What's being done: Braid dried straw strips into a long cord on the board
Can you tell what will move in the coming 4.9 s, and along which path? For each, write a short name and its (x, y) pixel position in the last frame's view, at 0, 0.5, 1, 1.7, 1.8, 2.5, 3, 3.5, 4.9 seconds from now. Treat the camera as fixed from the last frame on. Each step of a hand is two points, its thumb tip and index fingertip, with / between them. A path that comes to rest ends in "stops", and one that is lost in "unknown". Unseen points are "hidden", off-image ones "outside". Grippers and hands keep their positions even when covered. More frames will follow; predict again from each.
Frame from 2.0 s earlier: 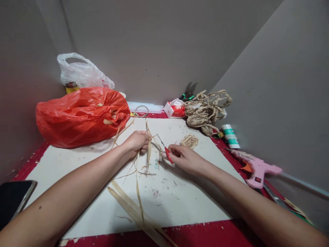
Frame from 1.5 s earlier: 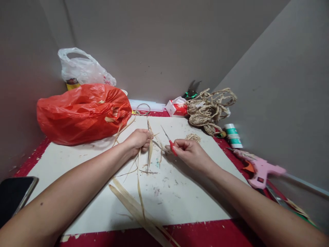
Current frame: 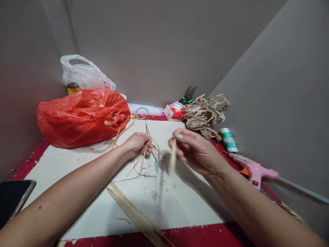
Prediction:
right hand: (172, 139)/(172, 144) (149, 136)/(154, 145) (153, 138)/(156, 143) (186, 175)/(188, 178) (163, 173)/(165, 175) (168, 165)/(172, 167) (157, 140)/(160, 143) (158, 137)/(156, 137) (152, 140)/(155, 145)

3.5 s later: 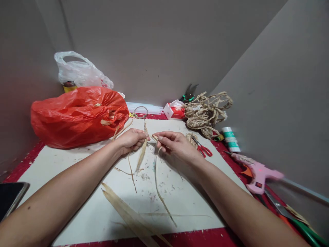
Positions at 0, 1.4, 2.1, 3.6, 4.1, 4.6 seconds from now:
left hand: (150, 136)/(148, 140) (152, 141)/(149, 143) (154, 148)/(156, 149) (149, 142)/(147, 145) (149, 142)/(147, 146) (151, 141)/(145, 143)
right hand: (156, 137)/(154, 137) (151, 140)/(153, 146) (149, 141)/(155, 146) (155, 144)/(155, 150) (155, 142)/(155, 145) (152, 144)/(152, 146)

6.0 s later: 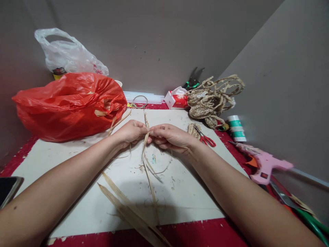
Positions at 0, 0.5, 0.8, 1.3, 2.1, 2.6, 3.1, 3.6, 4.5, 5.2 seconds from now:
right hand: (149, 137)/(150, 140) (150, 137)/(149, 139) (148, 138)/(149, 138) (149, 137)/(148, 138) (150, 135)/(151, 139) (151, 130)/(154, 135) (148, 135)/(154, 135) (154, 128)/(155, 135) (149, 135)/(155, 144) (147, 136)/(154, 148)

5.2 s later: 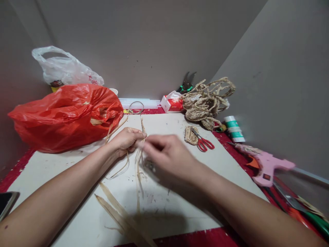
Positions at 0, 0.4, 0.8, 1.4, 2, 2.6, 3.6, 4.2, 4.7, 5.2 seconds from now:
left hand: (148, 135)/(145, 141) (148, 136)/(144, 141) (147, 137)/(148, 144) (151, 150)/(152, 149) (150, 140)/(149, 143) (146, 139)/(147, 144) (145, 140)/(145, 138) (148, 141)/(144, 138) (149, 143)/(149, 143) (148, 143)/(145, 140)
right hand: (142, 144)/(150, 155) (143, 136)/(154, 144) (146, 136)/(153, 143) (147, 142)/(154, 143) (149, 140)/(153, 141) (148, 142)/(152, 146) (149, 142)/(155, 145) (151, 141)/(156, 143) stops

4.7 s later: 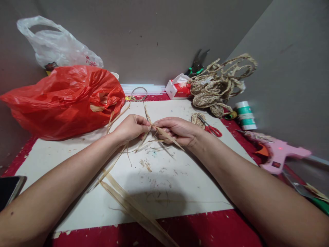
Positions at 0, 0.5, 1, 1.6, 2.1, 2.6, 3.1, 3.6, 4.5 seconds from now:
left hand: (152, 130)/(152, 129) (151, 129)/(148, 127) (152, 127)/(150, 127) (150, 129)/(149, 130) (150, 127)/(147, 129) (152, 125)/(147, 128) (152, 123)/(143, 125) (153, 126)/(151, 130) (154, 139)/(155, 132)
right hand: (154, 128)/(162, 128) (153, 128)/(159, 129) (151, 128)/(162, 131) (157, 132)/(157, 134) (158, 131)/(158, 133) (149, 136)/(148, 138) (153, 115)/(155, 125) (148, 124)/(158, 132) (148, 131)/(157, 134)

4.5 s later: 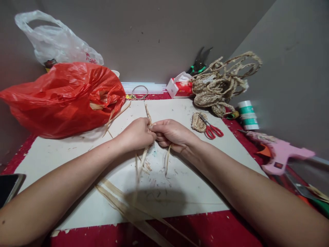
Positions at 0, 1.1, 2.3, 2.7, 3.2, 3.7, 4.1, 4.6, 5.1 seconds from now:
left hand: (155, 138)/(156, 131) (150, 127)/(150, 134) (154, 129)/(150, 132) (155, 126)/(152, 129) (155, 129)/(152, 133) (154, 136)/(152, 140) (156, 162)/(157, 166) (157, 127)/(156, 132) (154, 128)/(150, 132)
right hand: (148, 130)/(157, 133) (152, 130)/(153, 135) (155, 142)/(156, 148) (153, 118)/(156, 128) (152, 126)/(163, 132) (150, 128)/(164, 132) (152, 130)/(157, 134) (154, 128)/(159, 131) (154, 131)/(159, 137)

